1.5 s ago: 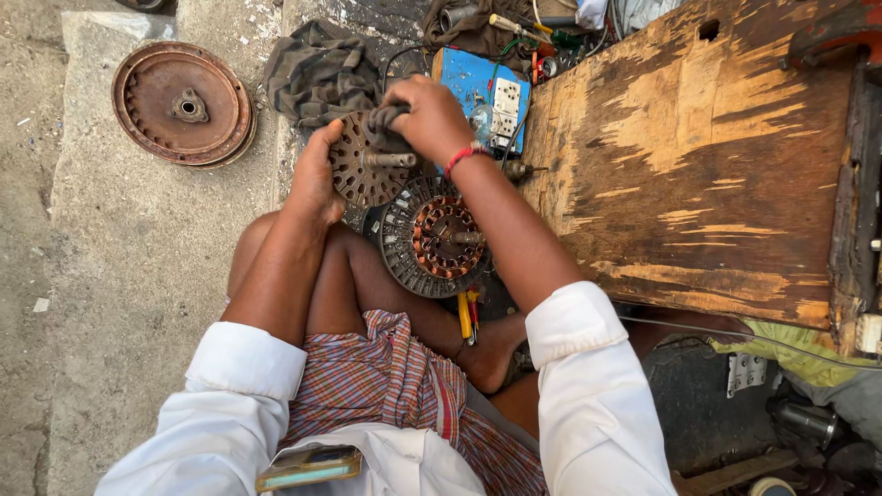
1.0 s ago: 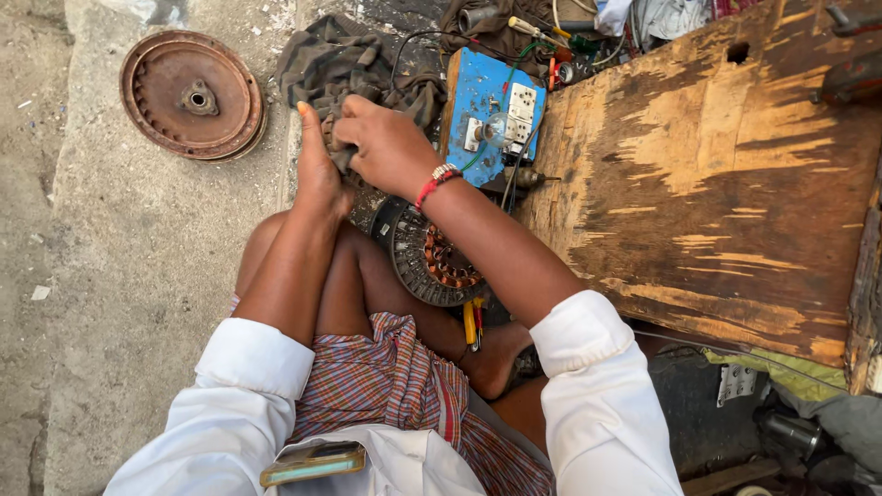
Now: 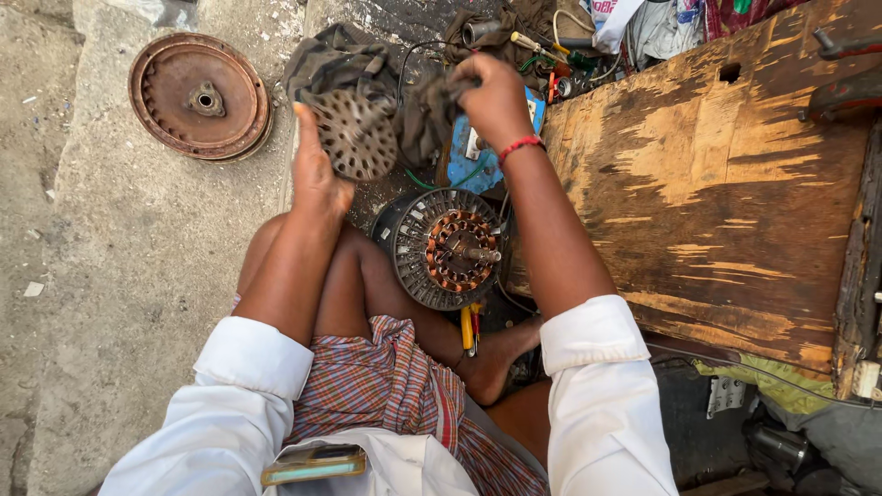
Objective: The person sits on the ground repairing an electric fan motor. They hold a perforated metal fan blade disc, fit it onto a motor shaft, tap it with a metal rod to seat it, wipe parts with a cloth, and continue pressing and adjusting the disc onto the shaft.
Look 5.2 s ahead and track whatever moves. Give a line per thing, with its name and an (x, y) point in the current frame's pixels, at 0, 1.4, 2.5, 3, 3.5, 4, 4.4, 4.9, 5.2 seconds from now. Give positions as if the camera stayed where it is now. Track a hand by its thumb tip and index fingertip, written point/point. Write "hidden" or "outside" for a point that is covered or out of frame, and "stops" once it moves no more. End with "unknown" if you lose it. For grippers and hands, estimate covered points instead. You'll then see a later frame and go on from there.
perforated metal disc with shaft: (350, 135) (375, 131) (349, 140) (402, 184) (411, 165) (368, 142) (353, 145) (381, 153) (387, 150)
left hand: (284, 82)/(340, 67) (400, 123)/(374, 84) (291, 87)/(330, 75) (359, 134)/(407, 131) (351, 135)/(405, 142) (298, 105)/(379, 109) (284, 111)/(351, 85) (346, 122)/(374, 84) (349, 103)/(385, 108)
right hand: (448, 83)/(441, 75) (381, 152)/(396, 136) (482, 116)/(474, 72) (410, 209)/(413, 161) (403, 196)/(399, 188) (352, 204)/(359, 200) (411, 206)/(396, 203) (415, 148)/(406, 137) (422, 137)/(415, 120)

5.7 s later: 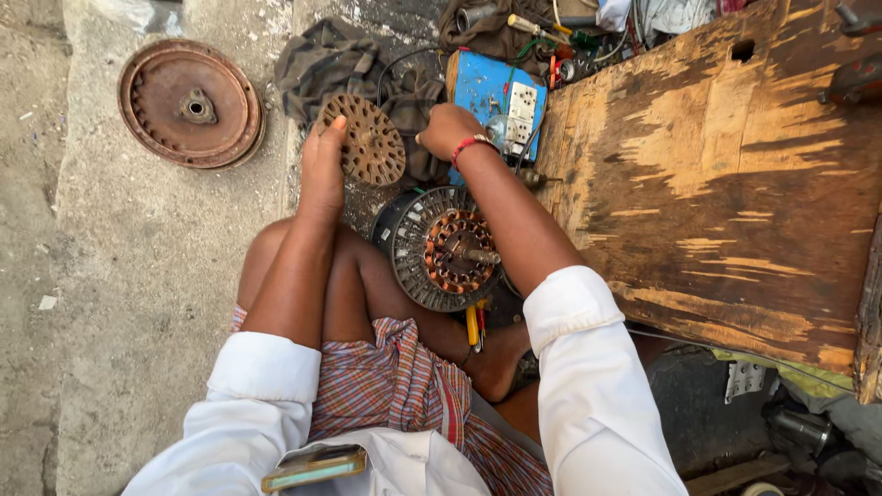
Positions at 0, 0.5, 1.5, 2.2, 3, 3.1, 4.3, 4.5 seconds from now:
perforated metal disc with shaft: (362, 139) (365, 178) (386, 170) (391, 169) (377, 162) (374, 162) (392, 164) (400, 163)
dark olive cloth rag: (358, 76) (358, 86) (355, 79) (355, 83) (357, 80) (355, 80) (361, 90) (364, 93)
left hand: (338, 101)/(357, 97) (308, 85)/(360, 86) (337, 100)/(382, 96) (345, 106)/(385, 111) (323, 110)/(360, 104) (317, 109)/(351, 100) (344, 126)/(376, 127) (355, 124)/(377, 132)
right hand: (406, 131)/(423, 117) (362, 154)/(340, 136) (368, 117)/(363, 104) (404, 127)/(400, 107) (396, 157)/(385, 140) (393, 162)/(384, 148) (406, 195)/(401, 185) (408, 196)/(402, 189)

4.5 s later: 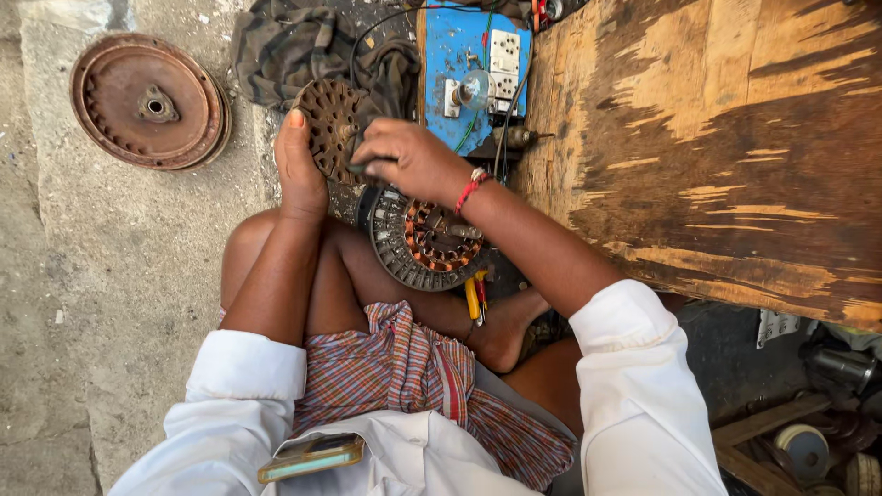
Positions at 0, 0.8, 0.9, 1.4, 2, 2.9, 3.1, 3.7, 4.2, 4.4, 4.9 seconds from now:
perforated metal disc with shaft: (336, 132) (352, 139) (348, 135) (318, 124) (345, 149) (375, 128) (381, 124) (374, 107) stops
dark olive cloth rag: (320, 58) (321, 56) (321, 58) (337, 83) stops
left hand: (289, 94)/(322, 99) (299, 102)/(333, 100) (288, 98)/(325, 100) (243, 99)/(281, 72) (276, 127)/(319, 110) (435, 88)/(387, 92) (440, 94)/(381, 89) (341, 53)/(324, 35) (408, 276)/(414, 228) (344, 299)/(351, 210) (354, 251)/(317, 208)
right hand: (368, 168)/(360, 160) (377, 113)/(360, 112) (376, 131)/(364, 132) (434, 132)/(416, 117) (553, 274)/(550, 259) (565, 334)/(562, 325) (569, 332)/(567, 322) (571, 330)/(569, 322) (549, 420)/(555, 348) (462, 368)/(472, 338) (539, 311)/(543, 293)

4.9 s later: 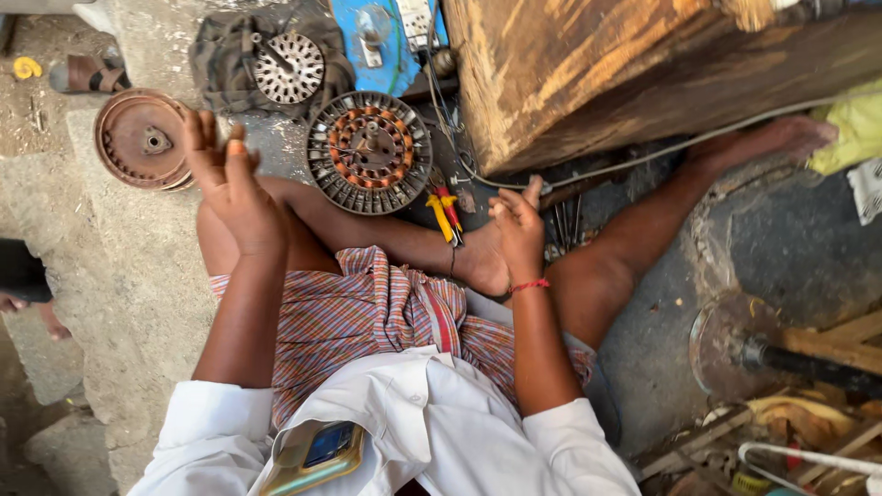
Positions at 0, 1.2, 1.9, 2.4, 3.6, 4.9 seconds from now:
perforated metal disc with shaft: (289, 68) (289, 68) (289, 68) (289, 68) (392, 136) (457, 229)
left hand: (235, 148)/(189, 114) (278, 145)/(228, 106) (173, 141)/(126, 114) (242, 8)/outside (359, 126)/(352, 104) (407, 207)/(438, 199)
right hand: (496, 200)/(497, 183) (425, 201)/(443, 170) (439, 193)/(455, 164) (456, 189)/(467, 163) (444, 164)/(434, 135) (478, 211)/(466, 216)

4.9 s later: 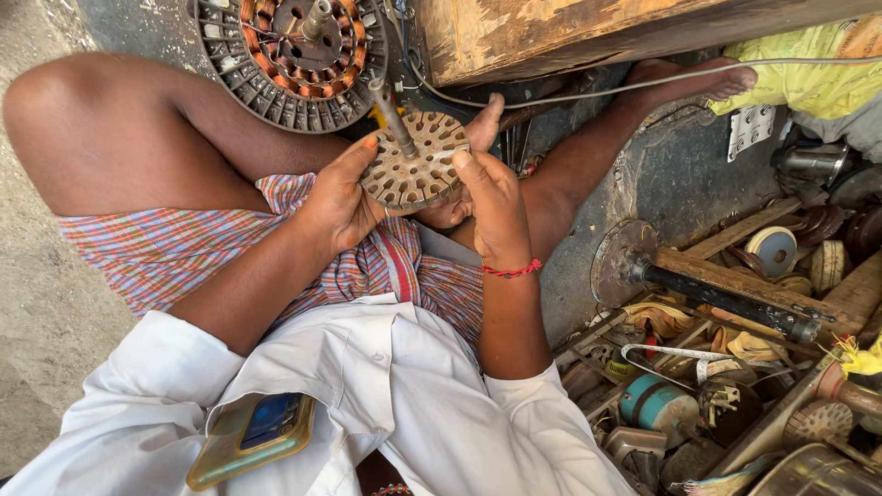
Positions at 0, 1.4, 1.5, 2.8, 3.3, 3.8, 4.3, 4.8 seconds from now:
perforated metal disc with shaft: (415, 160) (333, 193) (338, 192) (357, 204) (375, 189) (372, 182) (364, 183) (367, 190)
left hand: (370, 139)/(407, 131) (301, 131)/(339, 152) (305, 130)/(346, 151) (355, 138)/(376, 166) (383, 120)/(401, 150) (382, 117)/(401, 147) (374, 110)/(396, 137) (379, 124)/(396, 150)
right hand: (463, 156)/(443, 158) (423, 90)/(418, 93) (432, 104)/(430, 103) (404, 184)/(386, 170) (442, 172)/(425, 157) (437, 175)/(423, 164) (429, 163)/(412, 152) (441, 153)/(424, 141)

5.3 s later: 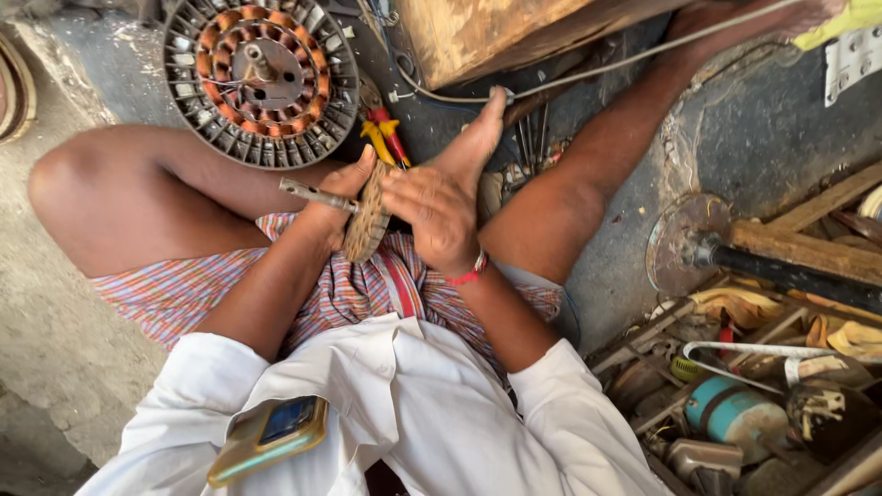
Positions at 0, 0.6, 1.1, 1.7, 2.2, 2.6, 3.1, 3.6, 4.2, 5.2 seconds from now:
perforated metal disc with shaft: (368, 212) (367, 215) (366, 215) (368, 216) (364, 215) (370, 216) (374, 219) (368, 213) (366, 246) (358, 222)
small brown sandpaper piece: hidden hidden hidden hidden hidden hidden hidden hidden (476, 166) (411, 181)
left hand: (364, 149)/(385, 173) (363, 147)/(384, 168) (362, 151)/(381, 174) (367, 148)/(388, 174) (359, 147)/(383, 168) (369, 153)/(388, 173) (377, 155)/(394, 179) (366, 149)/(386, 168) (359, 159)/(385, 189) (367, 162)/(356, 176)
right hand: (405, 194)/(387, 184) (402, 178)/(381, 170) (403, 204)/(385, 197) (412, 181)/(389, 166) (404, 184)/(382, 173) (412, 191)/(393, 180) (420, 199)/(401, 188) (411, 184)/(392, 172) (491, 188)/(495, 160) (409, 200)/(399, 177)

